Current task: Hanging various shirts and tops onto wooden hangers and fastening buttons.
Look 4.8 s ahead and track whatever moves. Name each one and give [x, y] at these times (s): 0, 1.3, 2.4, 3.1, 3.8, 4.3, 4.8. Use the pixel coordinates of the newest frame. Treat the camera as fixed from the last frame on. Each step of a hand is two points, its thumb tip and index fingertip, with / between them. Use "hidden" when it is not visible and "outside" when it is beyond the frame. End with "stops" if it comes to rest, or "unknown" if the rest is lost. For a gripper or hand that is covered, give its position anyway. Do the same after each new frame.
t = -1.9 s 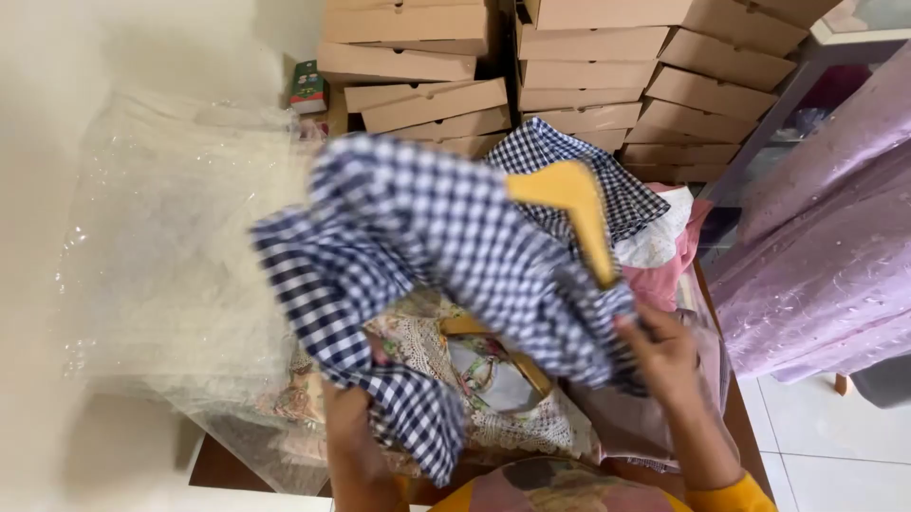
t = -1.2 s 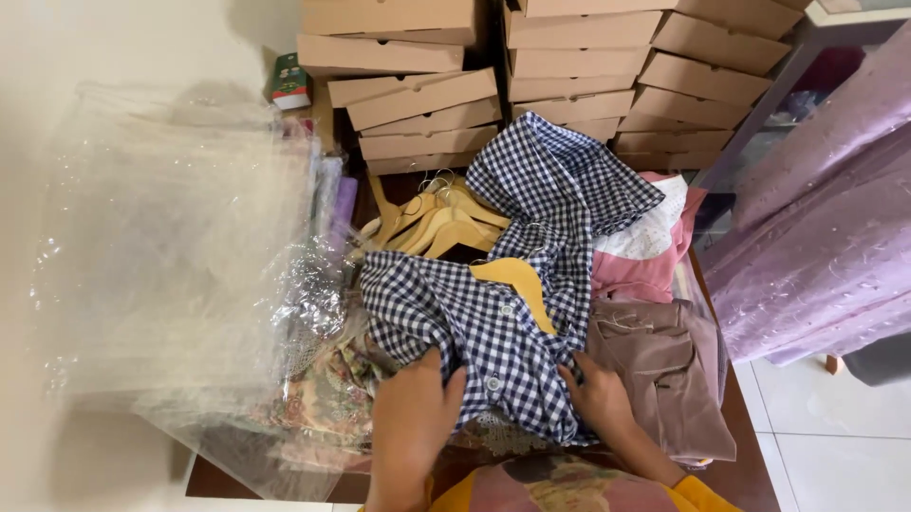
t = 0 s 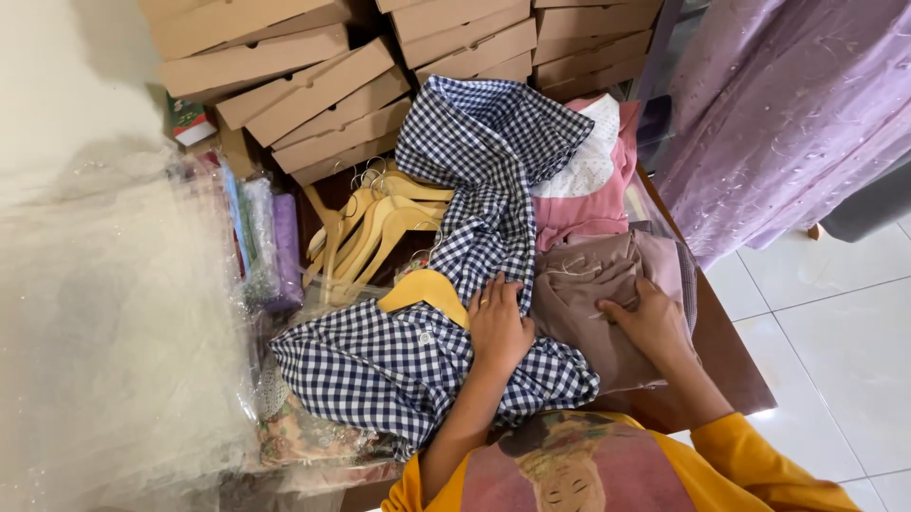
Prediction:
navy gingham shirt: [448, 334] [393, 350] stops
wooden hanger: [427, 287] [393, 294] stops
mauve-brown zip top: [598, 306] [485, 320] [440, 326] [425, 303] [431, 341] [431, 341] [441, 335]
left hand: [522, 317]/[515, 285] [503, 326]/[493, 310] [517, 363]/[518, 355] [525, 364]/[507, 348] [519, 360]/[505, 343] [525, 361]/[506, 332] [519, 354]/[506, 335]
right hand: [602, 307]/[628, 292] [547, 358]/[551, 341] [529, 348]/[530, 333] [518, 342]/[525, 346] [523, 331]/[521, 334] [527, 331]/[525, 335] [521, 340]/[522, 341]

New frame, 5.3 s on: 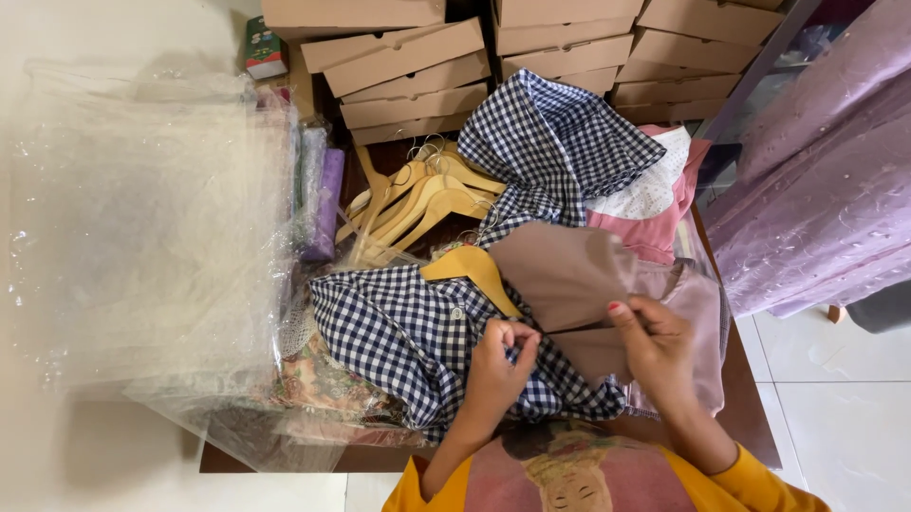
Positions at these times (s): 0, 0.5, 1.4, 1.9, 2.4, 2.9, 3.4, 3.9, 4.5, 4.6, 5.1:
mauve-brown zip top: [572, 292] [586, 291] [552, 297] [547, 293] [523, 305] [513, 304] [527, 302] [542, 300] [560, 285] [560, 278] [580, 278]
wooden hanger: [447, 203] [447, 203] [447, 203] [447, 203] [444, 214] [440, 216] [437, 203] [623, 116] [590, 260] [622, 252] [712, 284]
left hand: [540, 338]/[515, 342] [536, 332]/[515, 340] [528, 363]/[510, 326] [524, 358]/[513, 328] [517, 352]/[509, 328] [516, 349]/[510, 326] [520, 348]/[513, 335] [527, 347]/[517, 331] [586, 354]/[573, 300] [577, 338]/[560, 290] [500, 253]/[486, 236]
right hand: [608, 314]/[608, 310] [636, 316]/[637, 310] [439, 258]/[447, 249] [441, 265]/[440, 252] [452, 241]/[461, 226] [472, 226]/[476, 210] [470, 230]/[480, 215] [555, 152]/[565, 151] [571, 309]/[583, 293] [595, 301]/[600, 294] [683, 328]/[695, 321]

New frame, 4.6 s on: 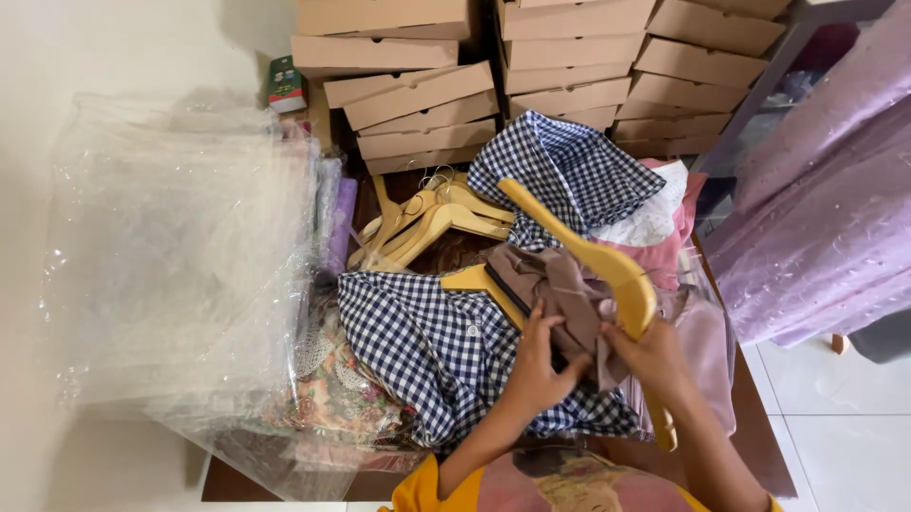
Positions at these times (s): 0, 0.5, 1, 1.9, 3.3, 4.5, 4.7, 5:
mauve-brown zip top: [567, 310] [587, 310] [557, 308] [562, 224] [524, 328] [532, 344] [525, 307] [533, 271]
wooden hanger: [626, 284] [716, 316] [740, 320] [706, 265] [501, 275] [517, 273] [583, 222] [655, 193]
left hand: [585, 369]/[567, 322] [508, 286]/[493, 269] [422, 259]/[461, 237] [535, 335]/[517, 279] [403, 295]/[411, 247] [434, 298]/[421, 245] [478, 305]/[408, 276] [546, 346]/[503, 303]
right hand: [602, 333]/[606, 326] [690, 359]/[701, 353] [714, 359]/[719, 357] [665, 298]/[657, 303] [654, 305]/[648, 281] [601, 351]/[596, 316] [623, 335]/[629, 303] [656, 326]/[669, 298]

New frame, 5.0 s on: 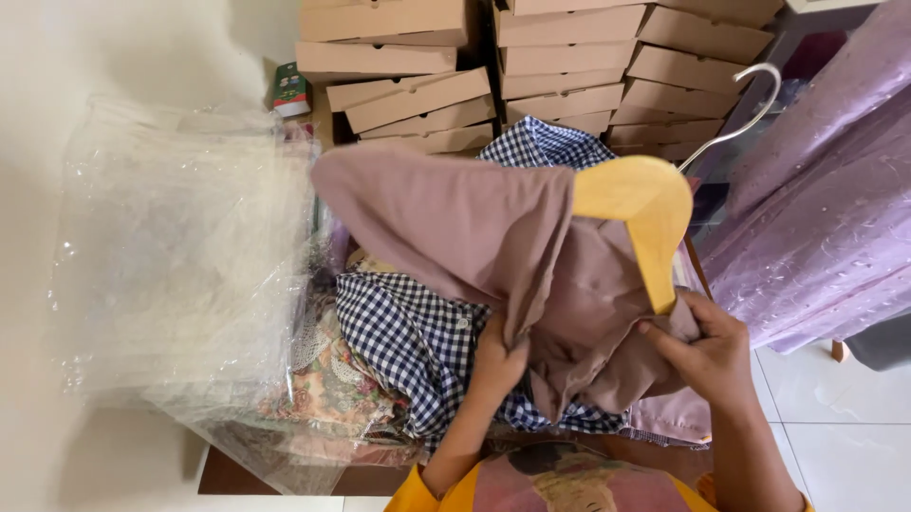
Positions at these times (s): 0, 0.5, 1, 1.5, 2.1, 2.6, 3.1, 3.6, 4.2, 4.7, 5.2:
mauve-brown zip top: [527, 270] [545, 317] [550, 322] [542, 319] [545, 321] [551, 338] [552, 332] [584, 298] [559, 257] [500, 300] [544, 312]
wooden hanger: [643, 193] [598, 219] [590, 254] [590, 254] [590, 254] [600, 267] [610, 260] [695, 193] [513, 261] [452, 320] [482, 283]
left hand: [538, 344]/[497, 301] [492, 368]/[484, 319] [519, 362]/[511, 317] [519, 363]/[513, 324] [530, 376]/[524, 338] [526, 390]/[525, 365] [495, 354]/[483, 323] [546, 373]/[527, 328] [467, 326]/[452, 311] [471, 373]/[478, 403] [536, 347]/[541, 325]
right hand: [644, 325]/[657, 298] [619, 317]/[628, 303] [550, 352]/[549, 329] [539, 366]/[532, 351] [569, 324]/[568, 315] [622, 296]/[622, 291] [634, 326]/[650, 316] [698, 297]/[726, 277] [568, 331]/[575, 309] [522, 402]/[504, 374] [535, 353]/[521, 337]

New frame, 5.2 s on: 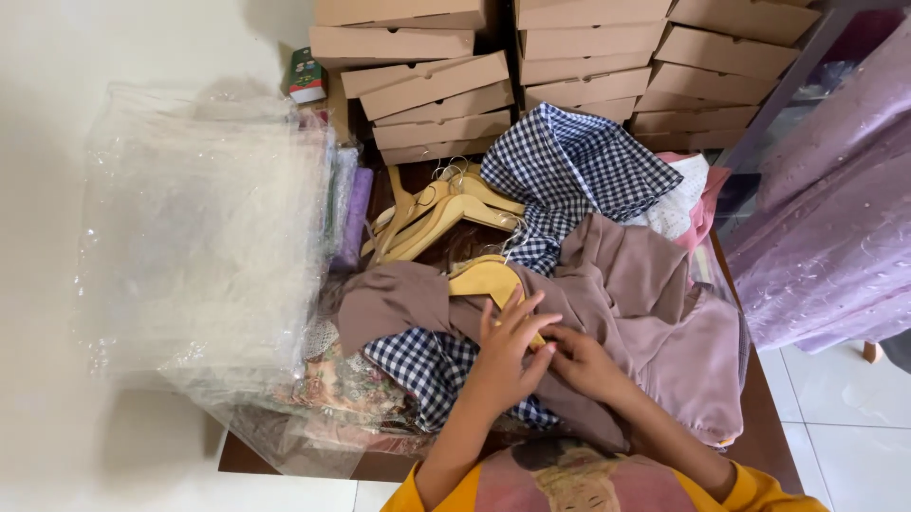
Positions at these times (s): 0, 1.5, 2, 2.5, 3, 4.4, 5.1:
mauve-brown zip top: [555, 306] [588, 317] [583, 317] [572, 333] [601, 254] stops
light pink top: [695, 370] [674, 365] [677, 363] [700, 245] [511, 305] stops
left hand: [547, 343]/[552, 320] [548, 333]/[547, 304] [546, 330]/[545, 303] [538, 330]/[537, 305] [423, 334]/[402, 315] [523, 319]/[519, 312] [527, 325]/[519, 318]
right hand: [546, 348]/[532, 331] [664, 304]/[715, 275] [661, 309]/[669, 296] [694, 289]/[719, 288] [554, 303]/[555, 299] [530, 309]/[530, 309] [528, 308]/[529, 317]

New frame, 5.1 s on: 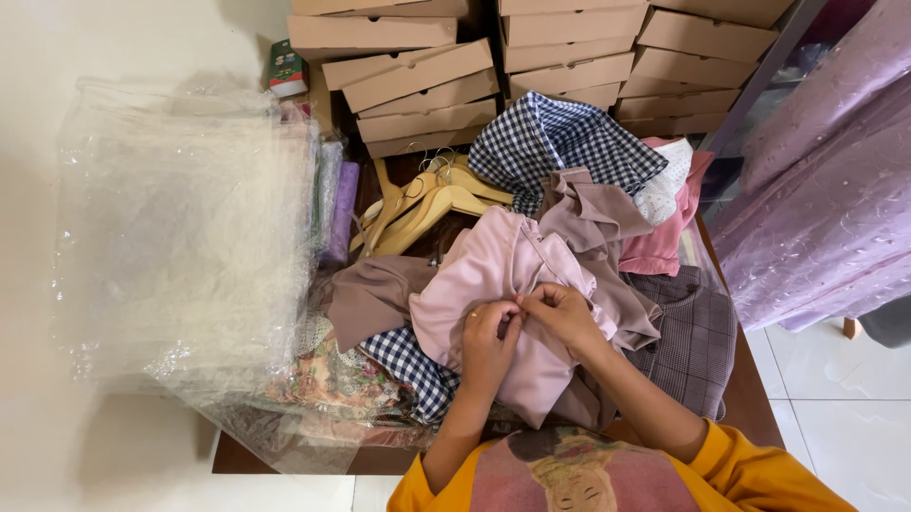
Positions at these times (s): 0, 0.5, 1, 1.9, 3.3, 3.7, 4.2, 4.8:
light pink top: [512, 299] [513, 302] [513, 299] [549, 289] [525, 291] [532, 303] [509, 299] [503, 304]
left hand: [522, 315]/[514, 308] [519, 323]/[510, 322] [515, 328]/[500, 328] [481, 328]/[469, 333] [520, 359]/[510, 331] [517, 350]/[509, 336] stops
right hand: [523, 299]/[524, 308] [527, 291]/[541, 306] [513, 314]/[514, 326] [576, 282]/[585, 311] [517, 364]/[515, 357] [502, 180]/[498, 170] [488, 220]/[486, 202] [481, 242]/[488, 230]

